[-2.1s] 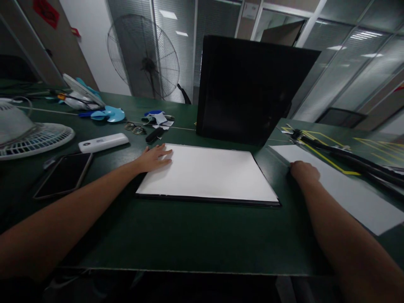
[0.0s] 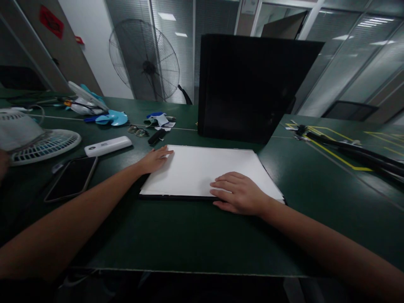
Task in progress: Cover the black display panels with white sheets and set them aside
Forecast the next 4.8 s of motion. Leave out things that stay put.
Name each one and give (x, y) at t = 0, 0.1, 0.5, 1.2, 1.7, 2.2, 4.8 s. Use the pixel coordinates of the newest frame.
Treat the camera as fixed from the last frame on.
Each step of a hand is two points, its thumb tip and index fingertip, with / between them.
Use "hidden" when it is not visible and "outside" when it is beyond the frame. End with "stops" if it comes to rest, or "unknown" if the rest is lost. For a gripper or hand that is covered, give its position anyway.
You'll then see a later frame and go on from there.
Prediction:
black display panel: (207, 198) (207, 198) (209, 187) (215, 172) (218, 169) (265, 144) (241, 160)
opaque white sheet: (210, 172) (210, 172) (210, 166) (213, 159) (219, 157) hidden (340, 174)
left hand: (165, 158)/(172, 152) (165, 158)/(172, 152) (162, 154)/(170, 150) (168, 157)/(176, 151) (171, 158)/(175, 149) (173, 160)/(174, 148) (169, 152)/(172, 149)
right hand: (216, 203)/(211, 192) (216, 202)/(213, 194) (227, 193)/(218, 187) (237, 177)/(232, 171) (241, 170)/(234, 167) (280, 122)/(288, 116) (285, 179)/(272, 172)

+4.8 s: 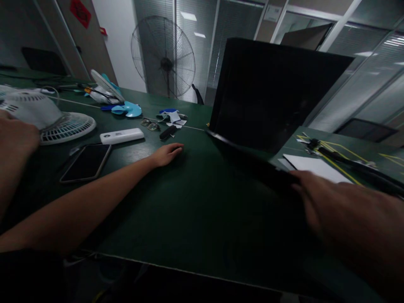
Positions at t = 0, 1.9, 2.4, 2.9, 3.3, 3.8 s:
black display panel: (259, 167) (214, 178) stops
clear plastic plate: hidden (288, 167) (288, 166) (336, 194) (317, 197) (221, 185)
left hand: (182, 150)/(184, 146) (186, 162)/(183, 148) (186, 161)/(183, 148) (186, 162)/(183, 148) (185, 159)/(182, 148) (181, 146)/(180, 142)
right hand: (310, 193)/(295, 184) (297, 179)/(298, 173) (292, 175)/(293, 170) (302, 173)/(292, 161) (280, 181)/(263, 168) (192, 216)/(179, 205)

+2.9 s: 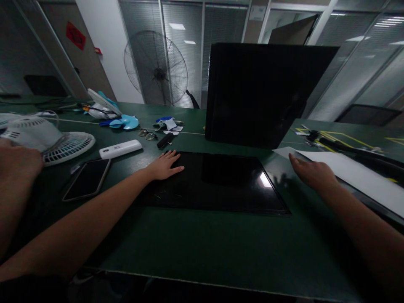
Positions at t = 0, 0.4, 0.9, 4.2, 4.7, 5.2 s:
clear plastic plate: (338, 185) (316, 191) (219, 188) (216, 177) stops
left hand: (183, 168)/(179, 155) (182, 165)/(179, 155) (177, 153)/(176, 149) (174, 155)/(175, 145) (176, 158)/(175, 145) (172, 158)/(174, 150)
right hand: (301, 167)/(289, 156) (277, 178)/(260, 167) (190, 224)/(177, 213) (266, 159)/(265, 153) (265, 162)/(263, 154) (261, 162)/(260, 156)

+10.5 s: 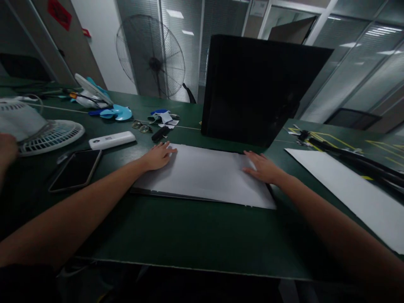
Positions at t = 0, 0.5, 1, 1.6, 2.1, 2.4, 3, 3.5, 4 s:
translucent silvery film: hidden (331, 183) (319, 189) (218, 174) (207, 173) stops
left hand: (172, 157)/(177, 151) (177, 160)/(178, 153) (176, 159)/(177, 151) (177, 156)/(175, 145) (169, 160)/(173, 144) (166, 158)/(173, 146) (171, 160)/(173, 149) (175, 161)/(173, 152) (175, 159)/(175, 151)
right hand: (243, 169)/(245, 153) (306, 171)/(318, 168) (282, 175)/(288, 173) (223, 200)/(213, 193) (239, 176)/(237, 167) (248, 172)/(247, 166) (246, 171)/(245, 170) (299, 169)/(311, 169) (289, 172)/(295, 171)

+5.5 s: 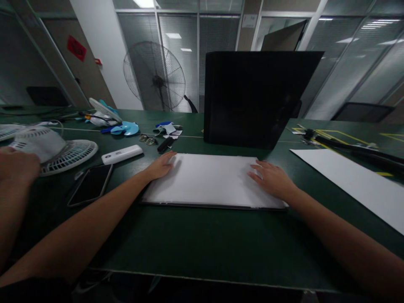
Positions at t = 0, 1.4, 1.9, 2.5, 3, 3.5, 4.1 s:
opaque white sheet: (355, 181) (361, 188) (325, 192) (216, 183) (216, 182) stops
left hand: (172, 165)/(177, 154) (174, 164)/(177, 159) (175, 164)/(177, 160) (182, 168)/(178, 160) (176, 162)/(175, 157) (175, 164)/(175, 158) (176, 165)/(176, 157)
right hand: (249, 174)/(249, 167) (301, 171)/(308, 170) (273, 176)/(276, 177) (224, 212)/(212, 209) (222, 212)/(217, 185) stops

